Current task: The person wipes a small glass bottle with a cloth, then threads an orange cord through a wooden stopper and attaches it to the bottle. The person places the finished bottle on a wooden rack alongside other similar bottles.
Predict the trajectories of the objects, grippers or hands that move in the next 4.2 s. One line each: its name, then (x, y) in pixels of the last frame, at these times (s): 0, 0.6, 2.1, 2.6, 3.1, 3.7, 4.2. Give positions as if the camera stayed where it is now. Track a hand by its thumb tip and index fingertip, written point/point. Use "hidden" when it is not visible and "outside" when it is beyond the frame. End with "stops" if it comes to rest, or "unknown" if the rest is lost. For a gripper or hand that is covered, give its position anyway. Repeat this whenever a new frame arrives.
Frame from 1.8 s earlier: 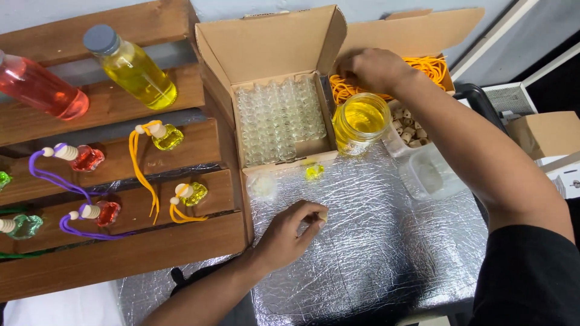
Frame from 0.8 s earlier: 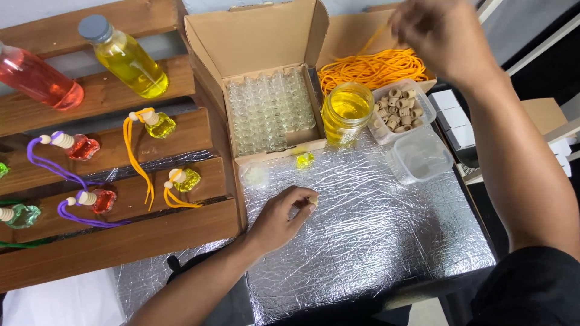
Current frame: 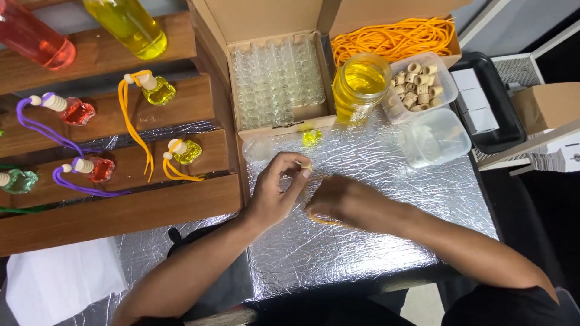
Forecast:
small wooden stopper: (306, 168) (305, 165) (313, 173) (314, 175) (320, 179) stops
orange cord: (324, 221) (372, 179) (395, 165) stops
left hand: (306, 170)/(307, 160) (303, 167)/(306, 160) (311, 178)/(317, 167) (314, 181)/(318, 168) (318, 186)/(323, 172) (317, 187)/(324, 174) (316, 184)/(316, 173)
right hand: (316, 214)/(310, 215) (357, 187)/(363, 181) (326, 179)/(330, 178) (325, 179)/(329, 178) (325, 179)/(327, 174) (325, 178)/(324, 172) (326, 173)/(324, 170)

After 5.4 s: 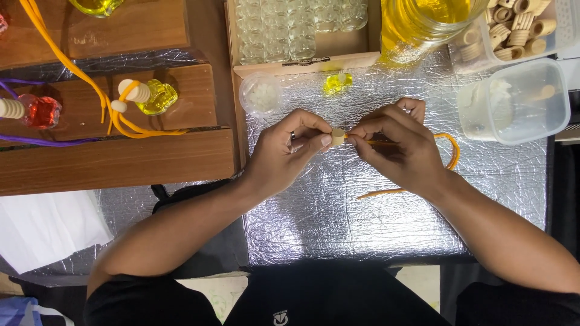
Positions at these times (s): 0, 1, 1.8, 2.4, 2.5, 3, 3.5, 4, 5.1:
small wooden stopper: (337, 137) (340, 149) (346, 147) (349, 143) stops
orange cord: (453, 142) (454, 141) (454, 140) (453, 138) (453, 138) (448, 134) (443, 132) (439, 129) (430, 128)
left hand: (328, 138)/(330, 129) (329, 144)/(331, 134) (325, 146)/(334, 136) (322, 147)/(337, 135) (322, 147)/(338, 135) (321, 150)/(342, 132) (319, 156)/(343, 132) (322, 149)/(343, 133) (325, 153)/(343, 136)
right hand: (350, 137)/(351, 135) (339, 159)/(337, 139) (345, 153)/(342, 138) (350, 147)/(346, 131) (351, 147)/(347, 131) (353, 143)/(349, 126) (354, 142)/(351, 126) (352, 145)/(350, 129) (351, 147)/(348, 129)

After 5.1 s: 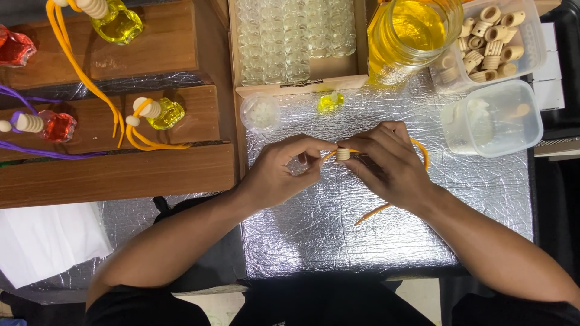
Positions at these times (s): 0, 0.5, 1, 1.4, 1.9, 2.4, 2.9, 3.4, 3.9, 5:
orange cord: (414, 142) (411, 142) (385, 151) (380, 149) (366, 157) (362, 155) (357, 157) (358, 151) (354, 154) (360, 146)
right hand: (343, 160)/(340, 144) (343, 161)/(340, 148) (346, 156)/(342, 141) (345, 155)/(343, 140) (341, 163)/(339, 149) (343, 161)/(341, 146) (342, 163)/(339, 149) (344, 158)/(342, 143) (343, 161)/(340, 147) (350, 150)/(349, 137)

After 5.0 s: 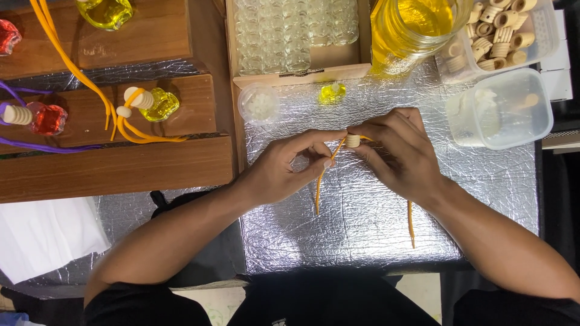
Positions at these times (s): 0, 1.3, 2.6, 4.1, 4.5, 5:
small wooden stopper: (353, 141) (352, 140) (344, 166) (352, 150) (352, 140) (362, 110)
orange cord: (362, 139) (361, 138) (356, 165) (337, 173) (341, 186) (351, 170)
left hand: (325, 163)/(342, 135) (327, 162)/(343, 134) (326, 155)/(339, 142) (337, 184)/(347, 173) (341, 202)/(347, 207) (350, 232)/(348, 230)
right hand: (352, 143)/(351, 129) (351, 142)/(351, 129) (338, 170)/(343, 153) (358, 150)/(351, 137) (356, 139)/(353, 129) (365, 105)/(363, 96)

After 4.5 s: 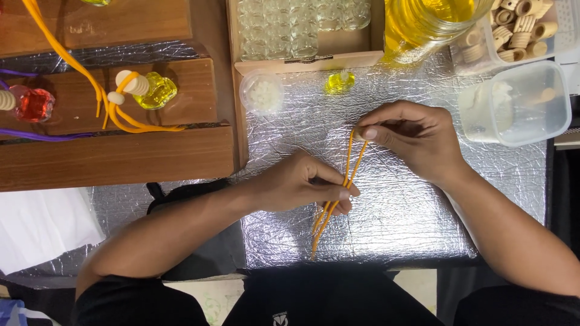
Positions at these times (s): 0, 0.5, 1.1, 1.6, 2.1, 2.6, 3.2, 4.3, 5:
small wooden stopper: (361, 133) (372, 102) (370, 108) (367, 118) (348, 149) (348, 145) (351, 140) (352, 137) (346, 166)
orange cord: (348, 181) (359, 165) (358, 171) (359, 176) (341, 190) (341, 188) (342, 186) (343, 181) (340, 195)
left hand: (348, 199)/(354, 204) (357, 230)/(353, 227) (353, 233)/(350, 235) (354, 244)/(334, 246) (335, 150)/(337, 139) (336, 154)/(341, 143) (332, 151)/(340, 137) (329, 150)/(342, 134) (331, 156)/(360, 157)
right hand: (365, 132)/(362, 122) (375, 96)/(374, 86) (375, 99)/(370, 91) (373, 114)/(366, 108) (354, 147)/(344, 140) (353, 142)/(345, 134) (355, 137)/(349, 131) (357, 134)/(351, 127) (352, 164)/(347, 156)

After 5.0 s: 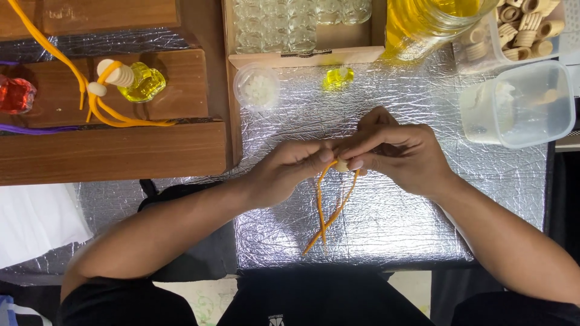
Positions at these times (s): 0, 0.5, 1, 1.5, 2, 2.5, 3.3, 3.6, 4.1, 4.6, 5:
small wooden stopper: (343, 165) (349, 147) (359, 123) (372, 107) (368, 102) (362, 105) (362, 101) (361, 110) (346, 135) (348, 131) (349, 129)
orange cord: (335, 195) (323, 185) (341, 171) (352, 164) (351, 167) (351, 173) (350, 170) (355, 165) (348, 182) (347, 177) (346, 175)
left hand: (327, 154)/(357, 156) (336, 168)/(354, 179) (344, 182)/(354, 196) (345, 207)/(342, 214) (345, 231)/(346, 224) (346, 243)/(344, 238) (347, 243)/(344, 244) (341, 234)/(318, 247) (332, 148)/(343, 130) (327, 146)/(345, 129) (325, 147)/(345, 124)
right hand: (349, 163)/(344, 154) (354, 146)/(350, 138) (365, 117)/(361, 110) (369, 108)/(365, 103) (368, 101)/(363, 98) (362, 101)/(355, 99) (369, 95)/(361, 92) (368, 105)/(359, 101) (354, 133)/(345, 128) (356, 127)/(346, 124) (358, 125)/(348, 122)

